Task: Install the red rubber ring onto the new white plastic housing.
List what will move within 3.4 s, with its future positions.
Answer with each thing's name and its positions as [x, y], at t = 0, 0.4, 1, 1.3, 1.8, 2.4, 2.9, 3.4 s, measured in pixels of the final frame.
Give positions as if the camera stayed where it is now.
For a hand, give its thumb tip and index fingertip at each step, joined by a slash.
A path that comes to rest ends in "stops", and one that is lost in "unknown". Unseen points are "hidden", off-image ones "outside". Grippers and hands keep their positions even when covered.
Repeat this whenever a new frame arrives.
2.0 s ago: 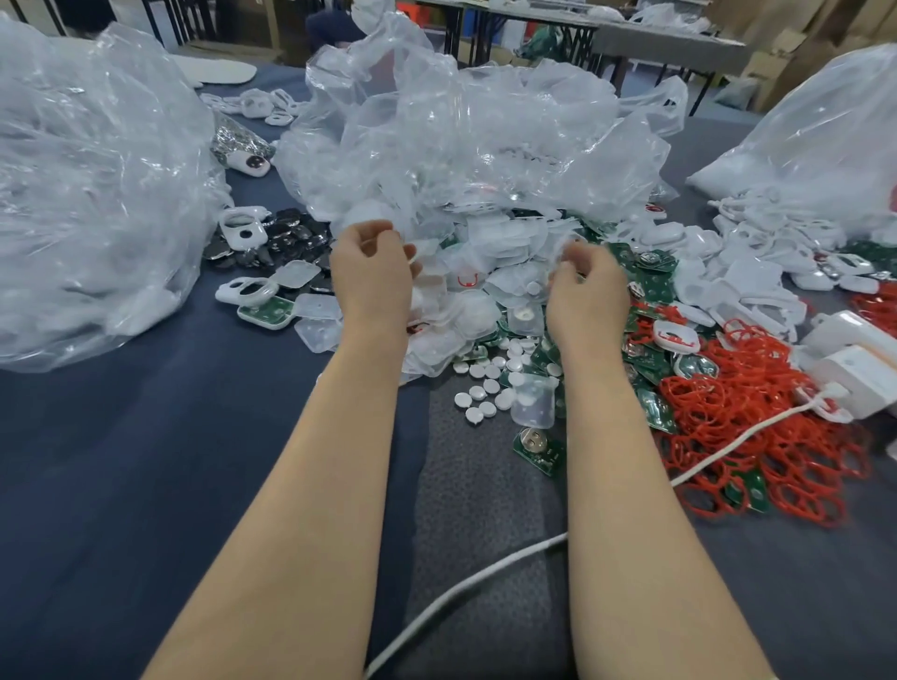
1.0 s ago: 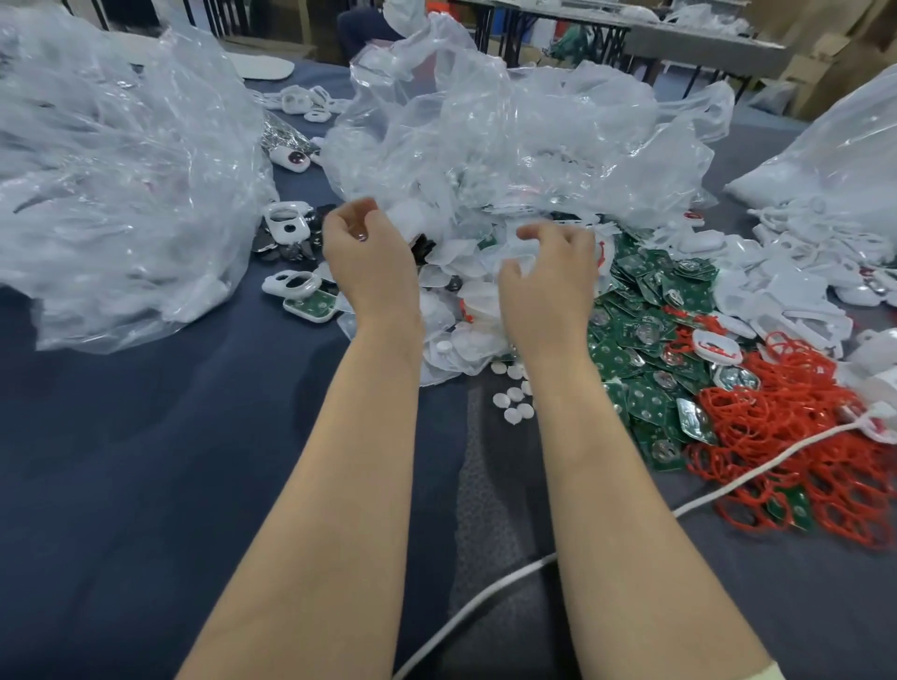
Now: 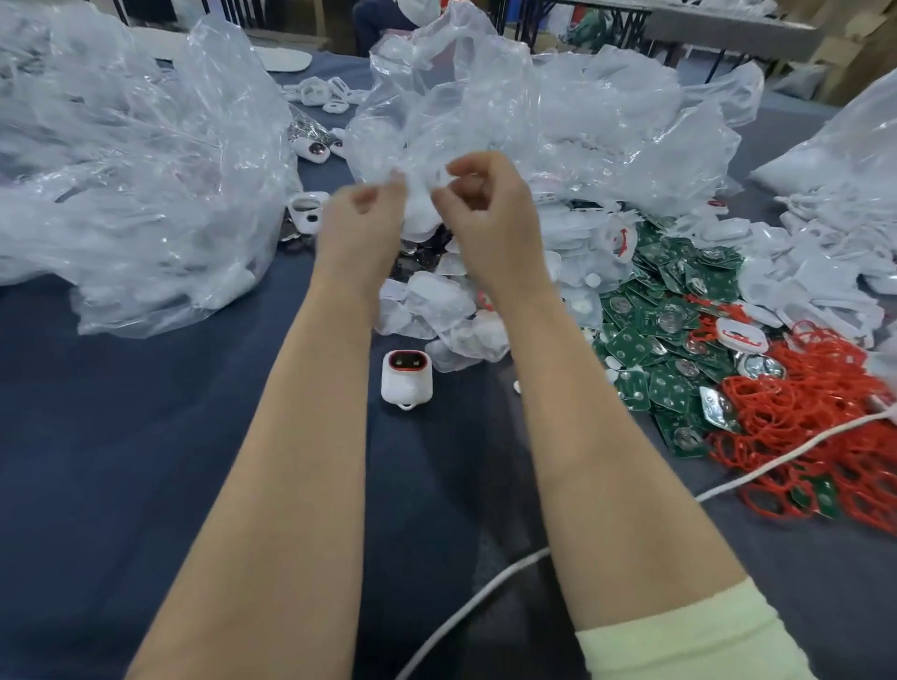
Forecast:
white plastic housing: [418, 205] [464, 222] [448, 228] [466, 226] [538, 240] [535, 233] [531, 238] [540, 238]
red rubber ring: [485, 301] [487, 302] [508, 266] [519, 247] [541, 255] stops
left hand: [399, 177]/[404, 197] [459, 215]/[476, 215] [444, 223]/[455, 222] [459, 229]/[468, 225] [534, 256]/[528, 252] [518, 236]/[523, 237] [522, 244]/[526, 247] [527, 243]/[537, 244]
right hand: [432, 192]/[444, 175] [492, 296]/[482, 292] [474, 283]/[473, 277] [527, 238]/[515, 233] [539, 250]/[562, 250] [542, 241]/[556, 256] [541, 245]/[549, 260] [545, 250]/[550, 254]

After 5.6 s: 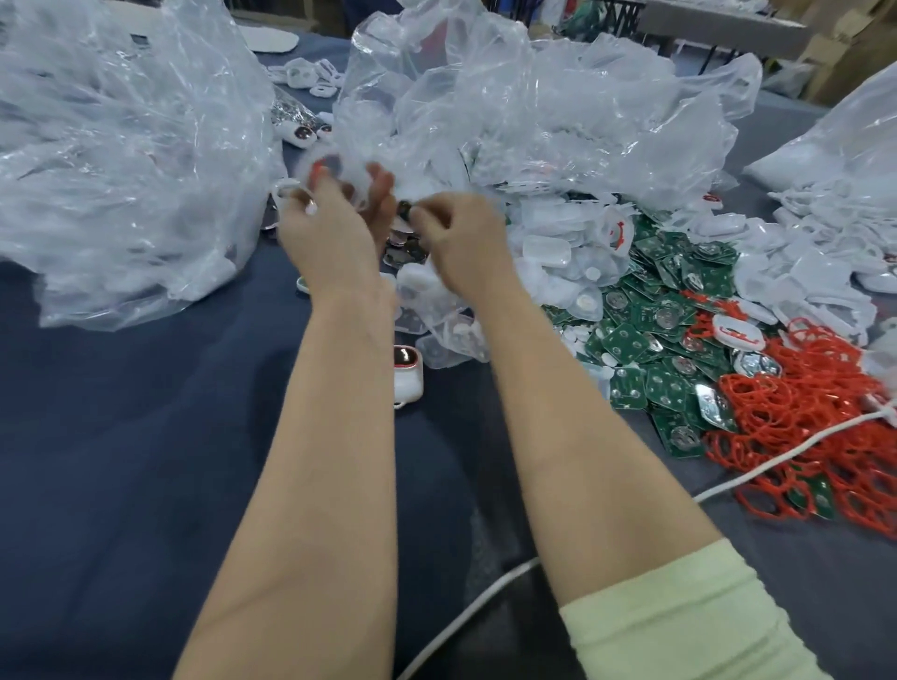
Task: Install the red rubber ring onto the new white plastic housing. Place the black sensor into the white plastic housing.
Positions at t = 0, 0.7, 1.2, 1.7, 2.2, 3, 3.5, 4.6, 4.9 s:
white plastic housing: [322, 168] [529, 245] [540, 239] [539, 235] [524, 232] [558, 213] [571, 236] [446, 81] [369, 80]
red rubber ring: [321, 172] hidden hidden [538, 234] [524, 226] [557, 226] [575, 247] [456, 107] [384, 102]
black oval sensor: [405, 210] [539, 238] [536, 238] [536, 235] [524, 226] [557, 226] [575, 247] [455, 107] [383, 102]
left hand: [334, 171]/[340, 171] [524, 254]/[534, 236] [529, 248]/[542, 242] [522, 228]/[529, 220] [508, 228]/[500, 222] [542, 231]/[538, 221] [561, 255]/[556, 245] [433, 104]/[436, 101] [363, 106]/[363, 101]
right hand: [415, 211]/[407, 220] [551, 236]/[550, 226] [542, 240]/[553, 229] [541, 233]/[553, 233] [545, 248]/[533, 231] [564, 231]/[572, 216] [575, 248]/[576, 235] [412, 366]/[433, 358] [395, 340]/[432, 341]

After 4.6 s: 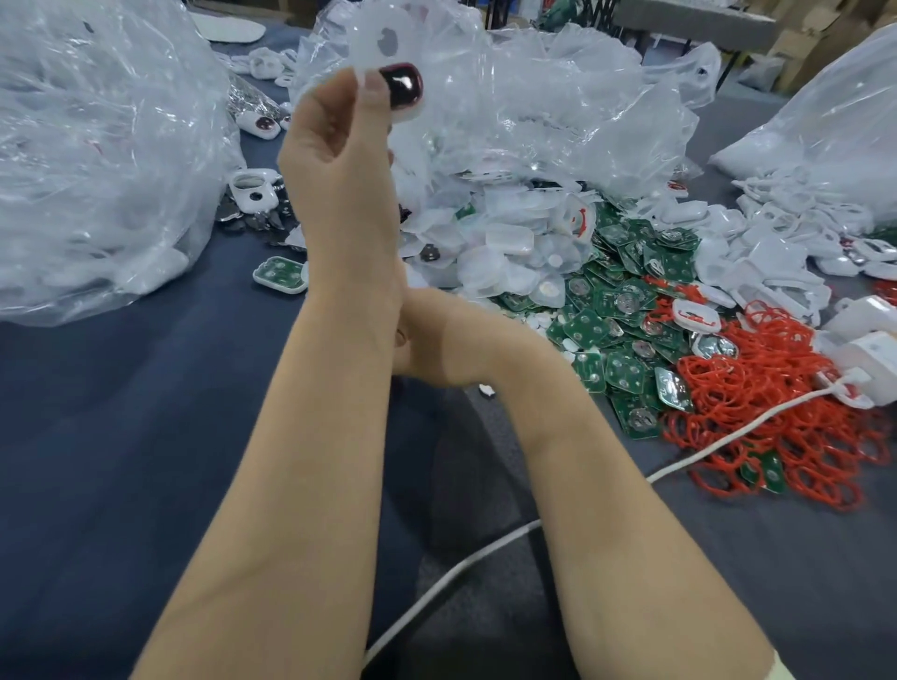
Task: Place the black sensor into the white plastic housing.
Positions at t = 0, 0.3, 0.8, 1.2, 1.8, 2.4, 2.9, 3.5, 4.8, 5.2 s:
white plastic housing: [388, 59] [309, 58] [388, 121] [503, 216] [514, 225] [504, 236] [512, 248] [504, 248] [494, 243] [488, 253]
red rubber ring: [401, 86] [327, 81] [398, 139] [501, 233] [508, 231] [491, 245] [504, 251] [498, 231] hidden [487, 243]
black oval sensor: [399, 86] [326, 81] [396, 139] [501, 233] [508, 231] [491, 245] [504, 251] [498, 231] [504, 240] [521, 236]
left hand: [377, 83]/[379, 80] [306, 86]/[304, 80] [387, 140]/[381, 138] [486, 223]/[489, 221] [505, 222]/[504, 217] [487, 235]/[489, 228] [501, 238]/[501, 237] [499, 240]/[504, 221] [486, 240]/[490, 228] [479, 253]/[482, 229]
right hand: [373, 355]/[389, 344] [355, 329]/[393, 329] [453, 219]/[447, 226] [517, 222]/[519, 214] [523, 216]/[512, 216] [508, 232]/[516, 230] [508, 234]/[506, 242] [499, 238]/[508, 225] [497, 248]/[502, 229] [521, 232]/[527, 220]

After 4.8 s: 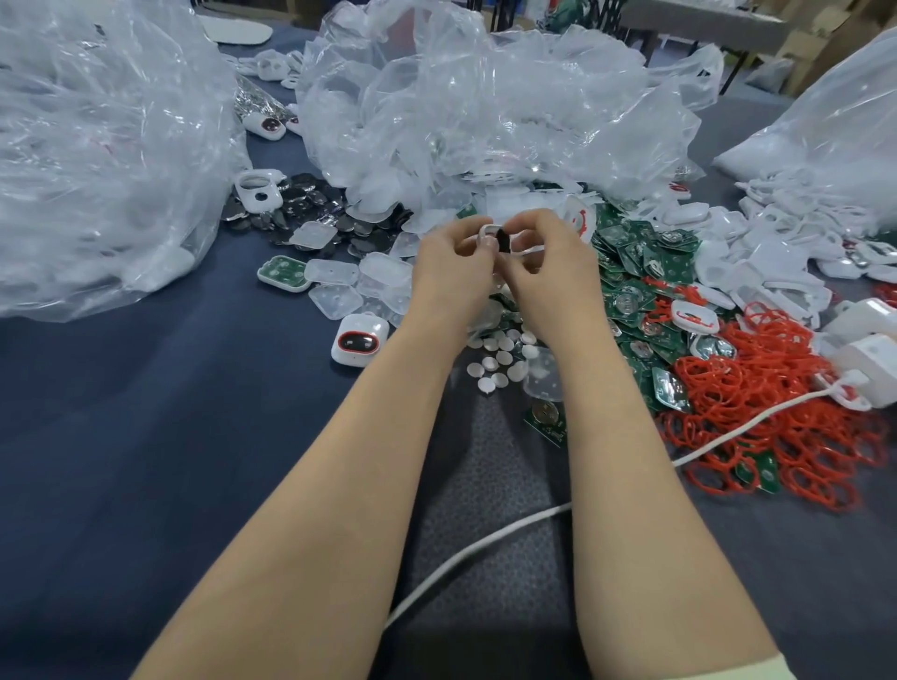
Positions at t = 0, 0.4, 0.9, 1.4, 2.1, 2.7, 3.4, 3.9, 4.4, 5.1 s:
white plastic housing: [493, 244] [488, 254] [498, 246] [493, 244] [491, 238] [510, 232] [521, 236] [520, 235] [509, 230] [506, 232]
red rubber ring: hidden [486, 244] hidden hidden hidden [515, 215] [523, 219] [522, 217] [511, 214] [507, 217]
black oval sensor: [503, 241] [520, 237] [498, 236] [493, 236] [487, 235] [515, 215] [523, 219] [522, 217] [511, 214] [507, 217]
left hand: [485, 240]/[490, 229] [478, 253]/[482, 230] [486, 255]/[502, 228] [493, 224]/[501, 224] [484, 237]/[491, 231] [495, 238]/[513, 203] [502, 240]/[501, 210] [486, 240]/[500, 215] [400, 339]/[352, 327] [379, 295]/[358, 300]
right hand: [496, 248]/[501, 230] [520, 233]/[526, 221] [508, 231]/[516, 231] [500, 234]/[509, 228] [502, 228]/[512, 226] [519, 224]/[497, 239] [531, 229]/[525, 225] [531, 227]/[529, 227] [523, 224]/[518, 223] [520, 225]/[515, 225]

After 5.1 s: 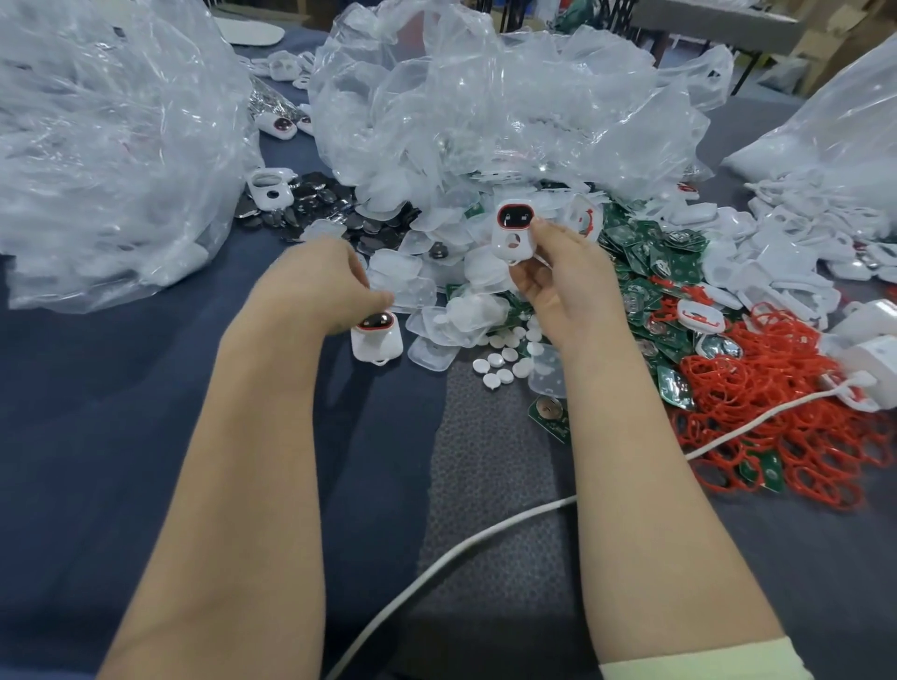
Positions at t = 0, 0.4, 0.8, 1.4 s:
left hand: [388, 292]/[366, 296] [475, 209]/[481, 207] [501, 235]/[505, 228] [507, 221]/[524, 231]

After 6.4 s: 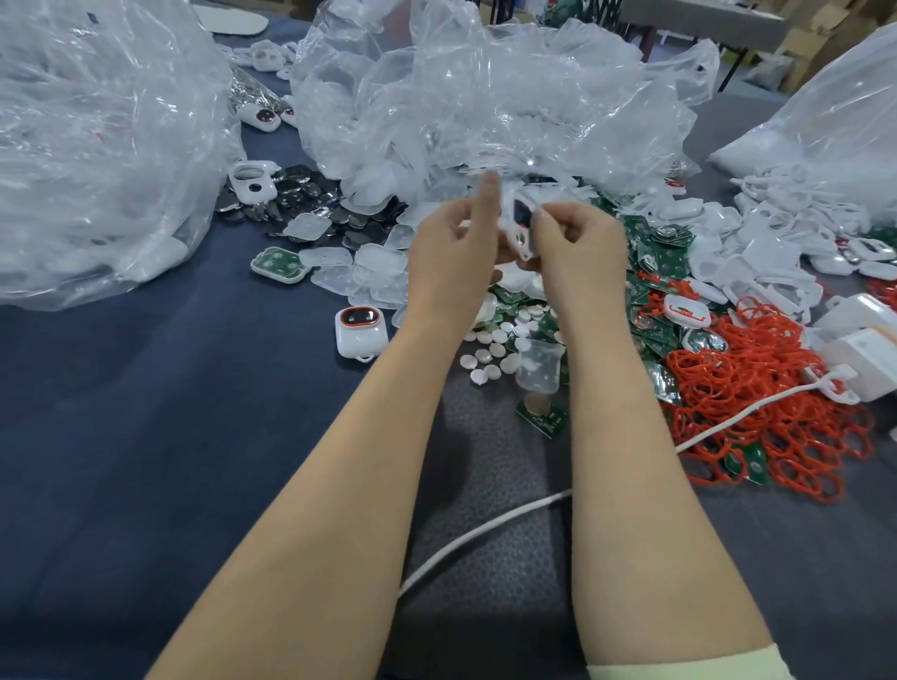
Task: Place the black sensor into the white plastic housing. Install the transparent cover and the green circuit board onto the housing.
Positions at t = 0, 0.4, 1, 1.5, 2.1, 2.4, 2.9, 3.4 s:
white plastic housing: [520, 224] [486, 245] [480, 250] [478, 242] [472, 234] [470, 234] [470, 234] [468, 227]
black oval sensor: [523, 213] [484, 236] [479, 238] [474, 232] [468, 225] [468, 225] [467, 224] [464, 216]
small white round button: hidden hidden [499, 348] [514, 237] [497, 237] [499, 229] [500, 223] [491, 233]
left hand: [493, 177]/[510, 220] [482, 238]/[486, 239] [474, 235]/[475, 236] [472, 227]/[470, 232] [467, 220]/[469, 224] [464, 221]/[471, 226] [464, 221]/[471, 226] [457, 215]/[457, 215]

